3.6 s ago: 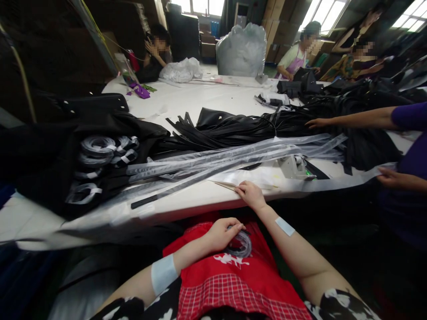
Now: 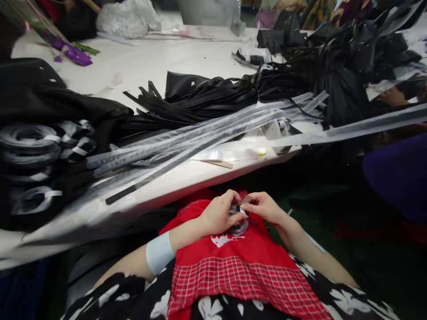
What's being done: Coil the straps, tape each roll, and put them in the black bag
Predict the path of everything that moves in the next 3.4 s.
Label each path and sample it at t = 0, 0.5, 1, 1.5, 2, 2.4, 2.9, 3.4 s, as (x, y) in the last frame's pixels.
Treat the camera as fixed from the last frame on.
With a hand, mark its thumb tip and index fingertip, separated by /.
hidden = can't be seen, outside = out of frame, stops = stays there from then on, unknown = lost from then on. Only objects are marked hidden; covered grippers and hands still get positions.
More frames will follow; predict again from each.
black strap in clear plastic sleeve: (238, 221) (240, 218) (235, 188) (232, 194) (240, 199) (240, 189) (232, 175) (227, 173)
small white label: (242, 210) (241, 209) (238, 190) (233, 199) (237, 203) (238, 195) (233, 176) (226, 171)
left hand: (246, 217)/(240, 204) (241, 215)/(237, 212) (240, 180)/(238, 178) (236, 194)/(233, 190) (240, 198)/(237, 194) (239, 192)/(237, 186) (233, 175)/(230, 168) (233, 173)/(228, 167)
right hand: (242, 209)/(242, 211) (242, 203)/(241, 207) (241, 196)/(234, 185) (303, 133)/(298, 139) (291, 133)/(291, 139) (294, 151)/(296, 157) (237, 181)/(238, 187) (231, 180)/(234, 187)

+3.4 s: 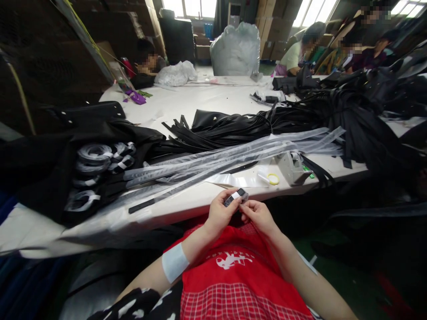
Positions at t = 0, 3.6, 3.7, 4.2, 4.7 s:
black strap in clear plastic sleeve: (236, 197) (127, 159) stops
black strap in clear plastic sleeve: hidden (296, 260) (277, 244) (246, 228) (250, 211)
small white label: (236, 196) hidden hidden (137, 163) (137, 163)
left hand: (242, 198)/(238, 192) (262, 240)/(251, 249) (271, 248)/(256, 264) (228, 236)/(223, 244) (252, 195)/(259, 195)
right hand: (239, 205)/(242, 213) (329, 244)/(325, 244) (294, 227)/(283, 223) (261, 223)/(261, 227) (241, 223)/(240, 235)

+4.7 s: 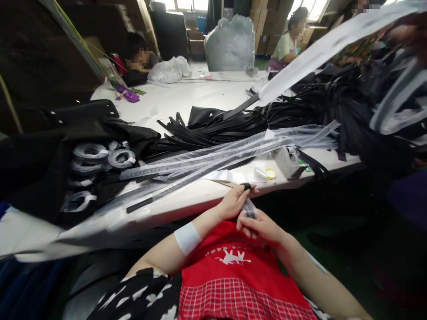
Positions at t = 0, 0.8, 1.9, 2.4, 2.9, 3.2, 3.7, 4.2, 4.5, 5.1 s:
black strap in clear plastic sleeve: (249, 205) (248, 201) hidden hidden (233, 212) (217, 186) (237, 194) (240, 199) (230, 198) (236, 241)
left hand: (251, 190)/(257, 189) (243, 194)/(243, 188) unknown
right hand: (240, 217)/(240, 229) (268, 229)/(264, 248) unknown

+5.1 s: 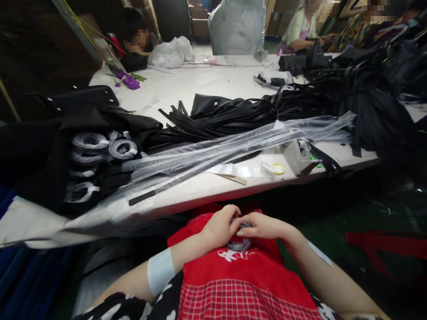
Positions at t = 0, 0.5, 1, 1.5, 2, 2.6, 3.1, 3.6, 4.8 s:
black strap in clear plastic sleeve: (240, 237) (232, 241) (231, 240) (230, 243) (226, 235) (229, 236) (232, 239) (236, 238) (229, 227)
small white label: hidden hidden hidden hidden (241, 234) (236, 235) (247, 232) (246, 224) (232, 220)
left hand: (242, 219)/(243, 218) (237, 220)/(234, 229) (238, 218)/(234, 227) (239, 223)/(241, 228) (233, 213)/(239, 219) (236, 217)/(240, 221) (238, 221)/(243, 226) (244, 233)/(244, 233) (240, 225)/(238, 223)
right hand: (239, 234)/(242, 237) (238, 181)/(237, 180) (238, 180)/(238, 180) (239, 176)/(236, 176) (252, 235)/(260, 238) (242, 235)/(250, 240) (247, 230)/(250, 234) (238, 214)/(237, 225) (243, 225)/(234, 219)

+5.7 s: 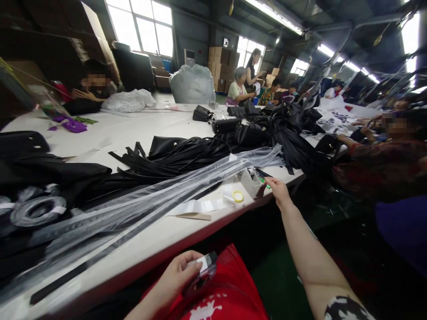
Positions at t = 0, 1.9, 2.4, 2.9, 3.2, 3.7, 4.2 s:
black strap in clear plastic sleeve: (202, 271) (169, 256) (46, 196) (55, 193) stops
black strap in clear plastic sleeve: hidden hidden hidden (160, 195) (230, 227) (231, 223) (203, 230)
small white label: (202, 264) (181, 246) (125, 220) (66, 192) stops
left hand: (205, 261)/(205, 264) (180, 259)/(169, 246) (102, 194)/(104, 190) (158, 204)/(159, 203) (220, 309)/(221, 280) unknown

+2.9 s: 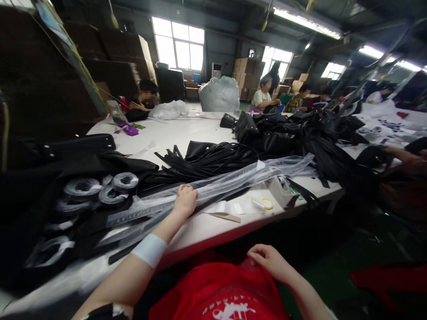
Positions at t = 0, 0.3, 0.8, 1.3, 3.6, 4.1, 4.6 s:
black strap in clear plastic sleeve: (199, 192) (268, 230) (265, 228) (242, 229) (253, 239) (274, 248) (284, 243)
left hand: (197, 200)/(197, 199) (263, 306)/(260, 279) unknown
right hand: (248, 252)/(248, 258) (265, 194)/(258, 197) (333, 271)/(337, 286) (254, 244)/(243, 252) unknown

